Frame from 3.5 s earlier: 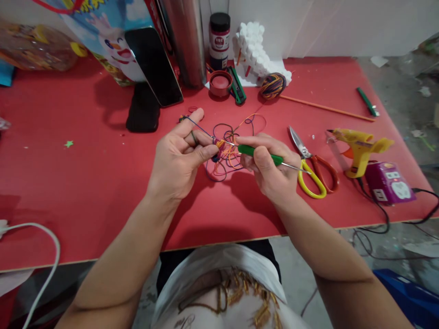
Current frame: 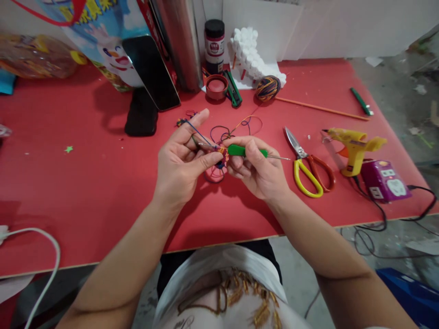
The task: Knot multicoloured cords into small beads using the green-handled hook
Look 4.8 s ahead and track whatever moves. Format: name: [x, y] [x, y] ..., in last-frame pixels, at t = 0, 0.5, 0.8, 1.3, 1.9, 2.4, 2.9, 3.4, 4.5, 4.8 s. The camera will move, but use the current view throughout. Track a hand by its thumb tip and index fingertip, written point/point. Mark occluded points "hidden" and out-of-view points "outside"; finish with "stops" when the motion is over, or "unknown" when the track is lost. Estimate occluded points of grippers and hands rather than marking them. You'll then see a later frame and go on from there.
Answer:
green-handled crochet hook: [247, 152] [245, 153] [239, 153] [237, 154] [248, 144] [255, 141] [261, 141] [259, 148] [230, 174] [237, 180]
multicoloured cord with partly knotted bead: [222, 156] [221, 157] [218, 154] [214, 157] [228, 168] [228, 169] [227, 171] [224, 171] [215, 153] [214, 154]
left hand: [228, 154]/[210, 113] [223, 152]/[208, 113] [223, 150]/[203, 113] [219, 154]/[207, 114] [236, 169]/[231, 124] [234, 171]/[235, 129] [233, 174]/[234, 131] [227, 172]/[231, 132] [220, 154]/[207, 117] [217, 152]/[212, 114]
right hand: [247, 138]/[228, 146] [244, 141]/[225, 144] [241, 149]/[223, 139] [236, 146]/[222, 141] [249, 125]/[235, 150] [259, 124]/[244, 150] [256, 131]/[244, 152] [249, 142]/[234, 159] [219, 165]/[213, 156] [223, 169]/[216, 162]

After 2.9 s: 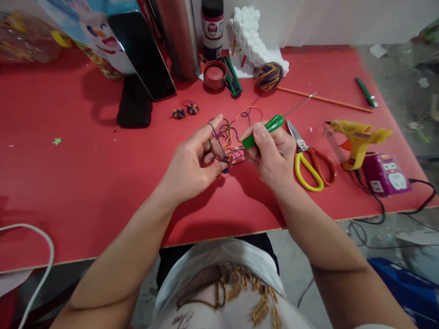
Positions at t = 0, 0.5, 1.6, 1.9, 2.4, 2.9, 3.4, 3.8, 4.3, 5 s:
green-handled crochet hook: [263, 132] [260, 139] [230, 167] [237, 173] [263, 153] [260, 152] [251, 140] [250, 144] [246, 142] [252, 147]
multicoloured cord with partly knotted bead: [226, 164] [224, 164] [213, 145] [213, 146] [220, 154] [228, 156] [222, 142] [222, 145] [217, 143] [219, 148]
left hand: [232, 167]/[234, 121] [226, 166]/[230, 122] [219, 146]/[204, 105] [215, 144]/[210, 102] [219, 154]/[232, 124] [237, 158]/[230, 121] [226, 145]/[220, 123] [229, 148]/[216, 116] [216, 140]/[210, 114] [224, 143]/[211, 102]
right hand: [258, 120]/[245, 143] [250, 132]/[234, 151] [218, 158]/[212, 148] [222, 161]/[215, 155] [246, 152]/[241, 155] [247, 143]/[241, 146] [243, 130]/[235, 131] [242, 132]/[234, 135] [237, 134]/[228, 134] [241, 144]/[238, 148]

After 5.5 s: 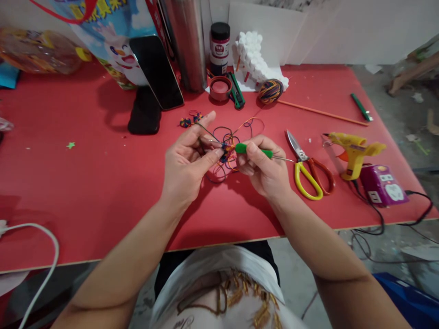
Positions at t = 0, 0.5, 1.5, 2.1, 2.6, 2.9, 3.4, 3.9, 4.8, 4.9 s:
green-handled crochet hook: [254, 151] [254, 151] [245, 165] [253, 162] [251, 164] [252, 163] [252, 163] [243, 169] [253, 163] [255, 163]
left hand: [226, 150]/[215, 115] [230, 152]/[220, 114] [231, 152]/[213, 116] [226, 146]/[229, 128] [223, 140]/[224, 132] [232, 153]/[225, 128] [232, 154]/[222, 128] [237, 153]/[224, 131] [226, 151]/[216, 120] [224, 152]/[215, 120]
right hand: [247, 144]/[245, 153] [249, 141]/[245, 154] [233, 161]/[227, 150] [240, 160]/[233, 147] [238, 161]/[230, 147] [239, 160]/[233, 147] [240, 156]/[232, 148] [231, 164]/[223, 152] [241, 162]/[233, 148] [243, 160]/[234, 148]

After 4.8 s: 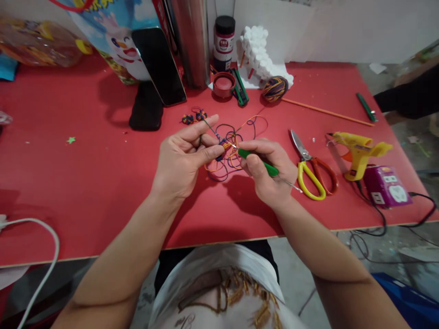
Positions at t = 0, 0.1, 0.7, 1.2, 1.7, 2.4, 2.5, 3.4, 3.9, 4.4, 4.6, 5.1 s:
green-handled crochet hook: [259, 162] [260, 162] [278, 159] [265, 149] [259, 153] [261, 159] [262, 157] [261, 157] [259, 156] [255, 159] [255, 167] [252, 168]
multicoloured cord with partly knotted bead: [222, 150] [221, 150] [223, 154] [234, 149] [229, 151] [230, 153] [230, 152] [229, 152] [223, 154] [226, 154] stops
left hand: [230, 149]/[221, 117] [228, 149]/[220, 117] [229, 155]/[224, 125] [238, 152]/[227, 124] [233, 150]/[225, 124] [236, 153]/[225, 123] [235, 154]/[225, 122] [234, 154]/[224, 121] [228, 132]/[224, 126] [238, 149]/[226, 125] [234, 146]/[222, 124] [237, 147]/[223, 122]
right hand: [245, 160]/[238, 146] [248, 159]/[239, 146] [265, 148]/[252, 150] [263, 134]/[248, 138] [252, 145]/[242, 139] [254, 154]/[239, 145] [256, 152]/[240, 144] [255, 152]/[241, 144] [253, 149]/[238, 145] [244, 159]/[236, 145] [238, 169]/[230, 153] [239, 165]/[225, 151]

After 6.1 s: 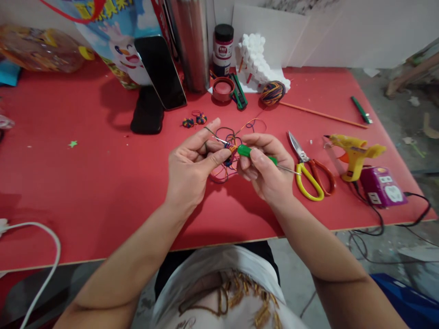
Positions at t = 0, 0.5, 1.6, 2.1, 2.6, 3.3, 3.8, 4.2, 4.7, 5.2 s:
green-handled crochet hook: [257, 155] [257, 157] [251, 164] [254, 164] [255, 164] [258, 164] [258, 164] [259, 164] [260, 163] [266, 160]
multicoloured cord with partly knotted bead: [229, 154] [229, 155] [220, 153] [215, 151] [213, 150] [210, 150] [208, 150] [210, 147] [210, 150] [215, 155]
left hand: [236, 150]/[223, 125] [235, 151]/[223, 124] [230, 150]/[216, 119] [224, 149]/[214, 120] [221, 148]/[211, 120] [217, 148]/[209, 122] [215, 146]/[210, 112] [212, 147]/[214, 115] [209, 149]/[221, 122] [217, 156]/[229, 127]
right hand: [252, 150]/[244, 140] [251, 153]/[244, 143] [242, 166]/[237, 148] [241, 165]/[236, 150] [244, 165]/[237, 150] [245, 165]/[239, 152] [244, 166]/[238, 151] [244, 166]/[238, 154] [245, 164]/[238, 156] [255, 158]/[247, 155]

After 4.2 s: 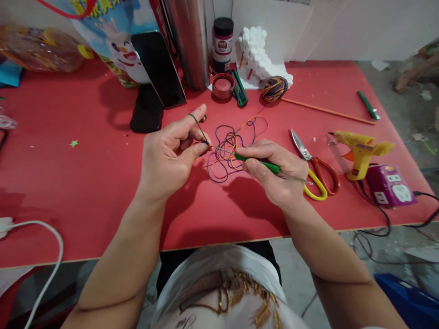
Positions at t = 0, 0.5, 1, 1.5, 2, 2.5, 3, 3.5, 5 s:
green-handled crochet hook: [258, 163] [259, 162] [265, 159] [262, 166] [273, 160] [270, 158] [269, 158] [271, 158] [274, 158]
multicoloured cord with partly knotted bead: [207, 146] [208, 148] [213, 154] [211, 158] [214, 154] [211, 148] [212, 149] [211, 148] [215, 150]
left hand: [211, 146]/[211, 112] [208, 148]/[219, 119] [215, 155]/[227, 125] [212, 158]/[226, 128] [219, 152]/[223, 125] [218, 143]/[219, 127] [219, 146]/[221, 127] [219, 144]/[219, 126] [223, 146]/[223, 131]
right hand: [242, 165]/[236, 153] [244, 163]/[236, 155] [254, 156]/[246, 153] [246, 167]/[239, 162] [261, 158]/[254, 154] [256, 154]/[251, 148] [256, 154]/[252, 147] [256, 154]/[251, 147] [255, 152]/[256, 146]

